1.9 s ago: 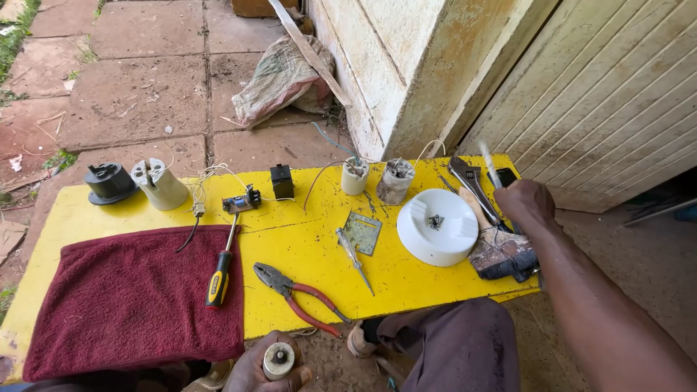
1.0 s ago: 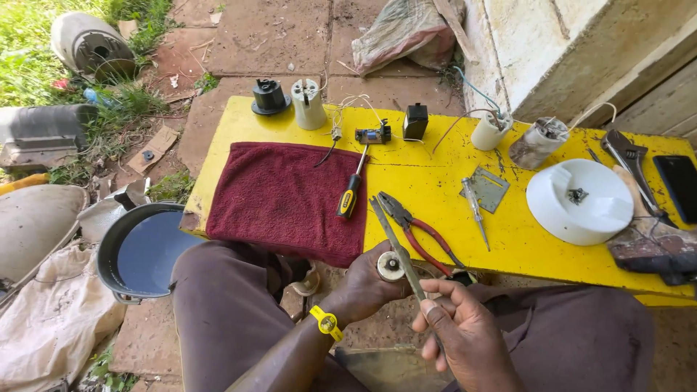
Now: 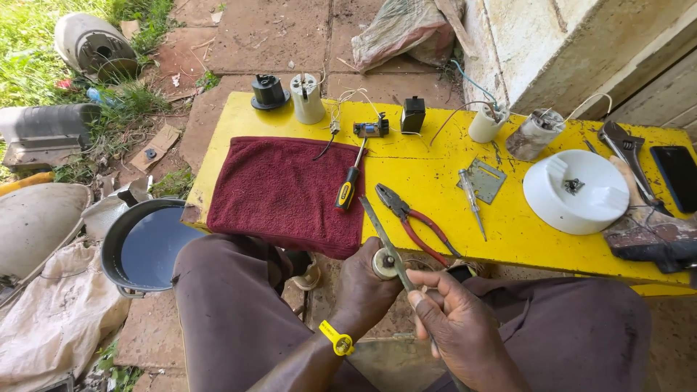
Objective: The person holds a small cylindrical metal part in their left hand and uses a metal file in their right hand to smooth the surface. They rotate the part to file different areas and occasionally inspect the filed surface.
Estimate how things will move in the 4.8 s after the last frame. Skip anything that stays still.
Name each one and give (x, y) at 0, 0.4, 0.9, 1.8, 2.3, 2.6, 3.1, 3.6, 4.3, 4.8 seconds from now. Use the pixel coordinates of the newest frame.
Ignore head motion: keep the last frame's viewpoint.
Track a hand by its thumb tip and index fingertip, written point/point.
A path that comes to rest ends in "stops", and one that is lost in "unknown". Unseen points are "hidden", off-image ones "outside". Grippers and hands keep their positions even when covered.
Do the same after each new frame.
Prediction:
cream cylindrical part with metal stud: (386, 264) (402, 288) (399, 282) (396, 299) (401, 290) (404, 293) (406, 297) (409, 302) (413, 301) (416, 304)
long thin metal file (hacksaw blade): (405, 280) (484, 266) (552, 259) (541, 273) (542, 273) (542, 267) (544, 256) (547, 260) (551, 266) (545, 269)
left hand: (412, 277)/(398, 264) (419, 323)/(415, 295) (422, 313)/(412, 290) (416, 310)/(412, 299) (418, 323)/(422, 294) (416, 326)/(424, 296) (416, 327)/(422, 303) (416, 330)/(423, 307) (420, 331)/(426, 304) (422, 331)/(423, 308)
right hand: (416, 302)/(410, 281) (468, 266)/(456, 250) (538, 249)/(504, 257) (473, 272)/(453, 274) (486, 277)/(471, 279) (468, 278)/(448, 271) (461, 278)/(444, 282) (467, 277)/(447, 279) (465, 277)/(448, 276) (463, 282)/(445, 282)

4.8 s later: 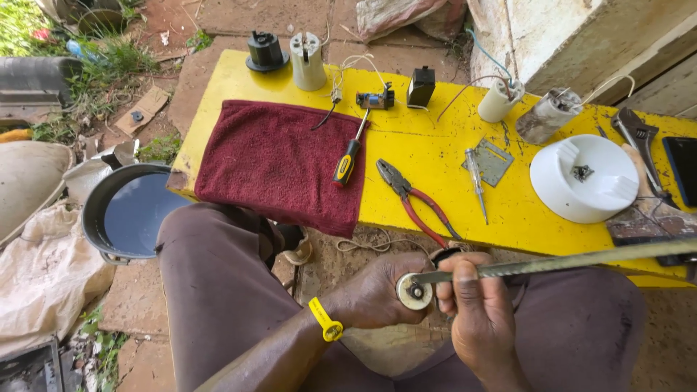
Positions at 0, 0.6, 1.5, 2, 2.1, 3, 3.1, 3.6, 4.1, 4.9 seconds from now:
cream cylindrical part with metal stud: (414, 292) (409, 293) (410, 293) (412, 297) (414, 305) (418, 344) (418, 347) (419, 331) (394, 290) (382, 293)
long thin metal file (hacksaw blade): (553, 262) (554, 261) (540, 249) (514, 237) (512, 234) (472, 217) (464, 215) (461, 213) (555, 263) (480, 322)
left hand: (419, 320)/(421, 297) (417, 321)/(420, 297) (415, 322)/(424, 296) (411, 332)/(429, 306) (411, 336)/(432, 311) (406, 376)/(416, 358) (406, 380)/(416, 361) (407, 365)/(416, 346) (423, 309)/(414, 286) (404, 307)/(408, 286)
right hand: (465, 271)/(445, 270) (469, 271)/(447, 268) (468, 268)/(444, 267) (466, 261)/(444, 263) (461, 264)/(440, 266) (439, 286)/(423, 296) (429, 298)/(415, 311) (436, 287)/(420, 301) (465, 274)/(463, 257) (433, 315)/(435, 300)

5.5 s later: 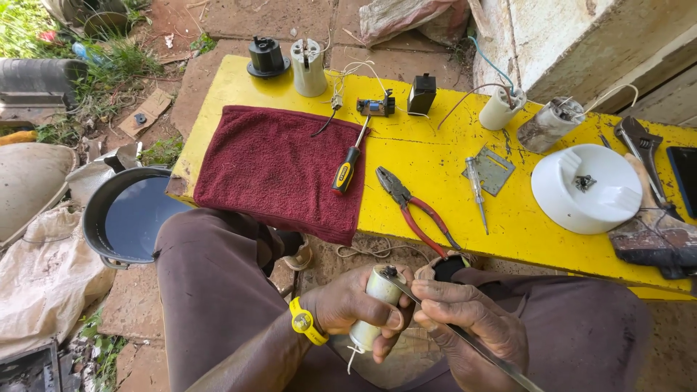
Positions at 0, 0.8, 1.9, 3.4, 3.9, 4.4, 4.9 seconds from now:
cream cylindrical part with metal stud: (375, 306) (395, 288) (394, 276) (377, 267) (380, 274) (380, 276) (371, 265)
long thin metal file (hacksaw blade): (463, 334) (551, 316) (524, 339) (505, 320) (537, 293) (489, 336) (459, 334)
left hand: (391, 322)/(396, 302) (420, 305)/(414, 280) (418, 295)/(410, 268) (402, 270)/(394, 253) (401, 281)/(400, 256) (404, 283)/(398, 261) (391, 273)/(384, 256)
right hand: (420, 326)/(424, 315) (472, 279)/(468, 263) (433, 291)/(439, 282) (458, 285)/(443, 258) (455, 289)/(450, 274) (423, 301)/(426, 286) (411, 298)/(408, 278)

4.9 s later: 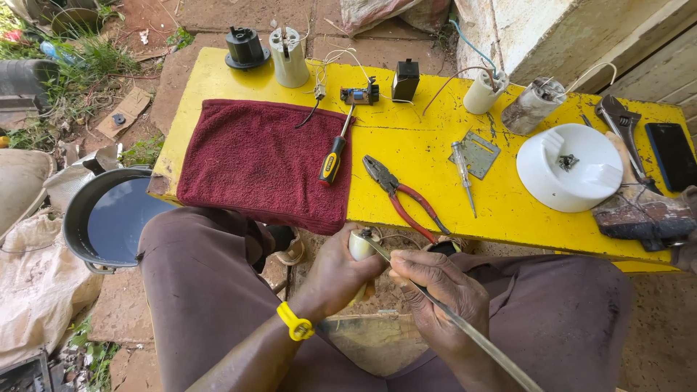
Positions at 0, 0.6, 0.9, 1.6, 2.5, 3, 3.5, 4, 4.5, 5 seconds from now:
cream cylindrical part with metal stud: (362, 255) (351, 279) (375, 268) (371, 274) (350, 238) (349, 234) (351, 237) (354, 241) (339, 289) (350, 287)
long thin metal file (hacksaw blade): (451, 316) (459, 321) (448, 322) (440, 294) (416, 308) (413, 309) (398, 305) (402, 307) (429, 327) (442, 324)
left hand: (382, 261)/(375, 245) (373, 278)/(380, 264) (389, 294)/(392, 285) (393, 275)/(389, 265) (378, 251)/(367, 225) (381, 250)/(367, 224) (383, 244)/(368, 229) (380, 260)/(373, 243) (352, 311)/(352, 301) (367, 305)/(363, 299)
right hand: (402, 283)/(397, 264) (388, 286)/(395, 271) (393, 284)/(396, 267) (430, 259)/(434, 224) (413, 286)/(387, 272) (406, 293)/(385, 258) (392, 296)/(378, 258) (392, 290)/(378, 253) (406, 300)/(376, 274) (416, 288)/(385, 266)

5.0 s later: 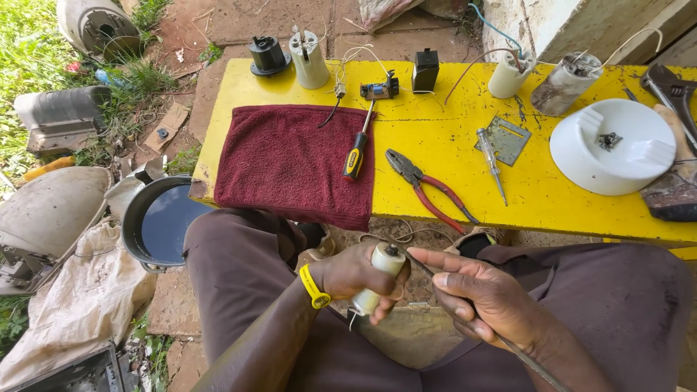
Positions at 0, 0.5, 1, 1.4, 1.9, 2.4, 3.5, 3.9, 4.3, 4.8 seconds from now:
cream cylindrical part with metal stud: (377, 278) (397, 241) (377, 238) (390, 250) (390, 254) (401, 271) (408, 255) (414, 258) (411, 250) (405, 259)
long thin metal file (hacksaw blade): (474, 314) (483, 299) (467, 274) (487, 274) (471, 288) (478, 282) (569, 239) (549, 228) (545, 259) (554, 285)
left hand: (394, 295)/(390, 289) (406, 239)/(391, 230) (402, 232)/(398, 228) (416, 251)/(405, 239) (417, 255)/(409, 244) (426, 286)/(417, 272) (422, 280)/(416, 264) (427, 293)/(422, 273) (432, 277)/(421, 254) (432, 271)/(424, 261)
right hand: (445, 277)/(413, 256) (460, 269)/(426, 241) (459, 248)/(437, 214) (482, 239)/(461, 212) (456, 254)/(435, 232) (456, 250)/(438, 254) (603, 199)/(584, 190) (580, 209)/(573, 198) (437, 259)/(435, 246) (447, 260)/(460, 251)

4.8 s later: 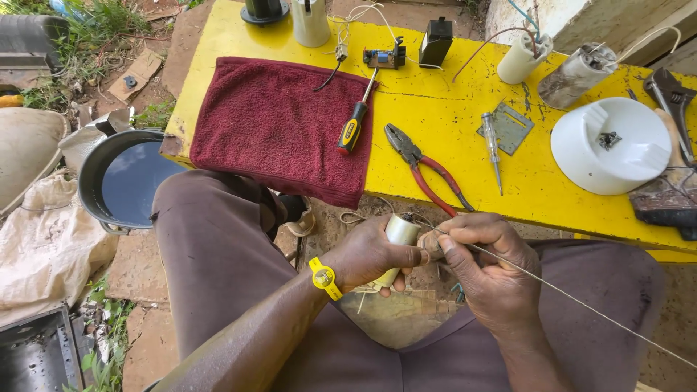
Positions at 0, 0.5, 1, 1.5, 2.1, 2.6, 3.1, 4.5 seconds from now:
cream cylindrical part with metal stud: (395, 246) (402, 256) (399, 234) (391, 223) (401, 260) (408, 268) (406, 260) (407, 269)
long thin metal file (hacksaw blade): (550, 285) (537, 308) (474, 306) (468, 306) (553, 265) (561, 287) (556, 277) (555, 277)
left hand: (423, 261)/(415, 249) (424, 280)/(427, 256) (422, 259)/(409, 226) (405, 236)/(388, 211) (422, 276)/(424, 260) (428, 290)/(429, 267) (427, 283)/(431, 251) (415, 302)/(428, 267)
right hand: (442, 251)/(457, 243) (438, 268)/(450, 261) (423, 267)/(427, 257) (416, 251)/(421, 242) (459, 245)/(474, 234) (443, 256)/(459, 248) (461, 251)/(474, 241) (467, 270)/(482, 259)

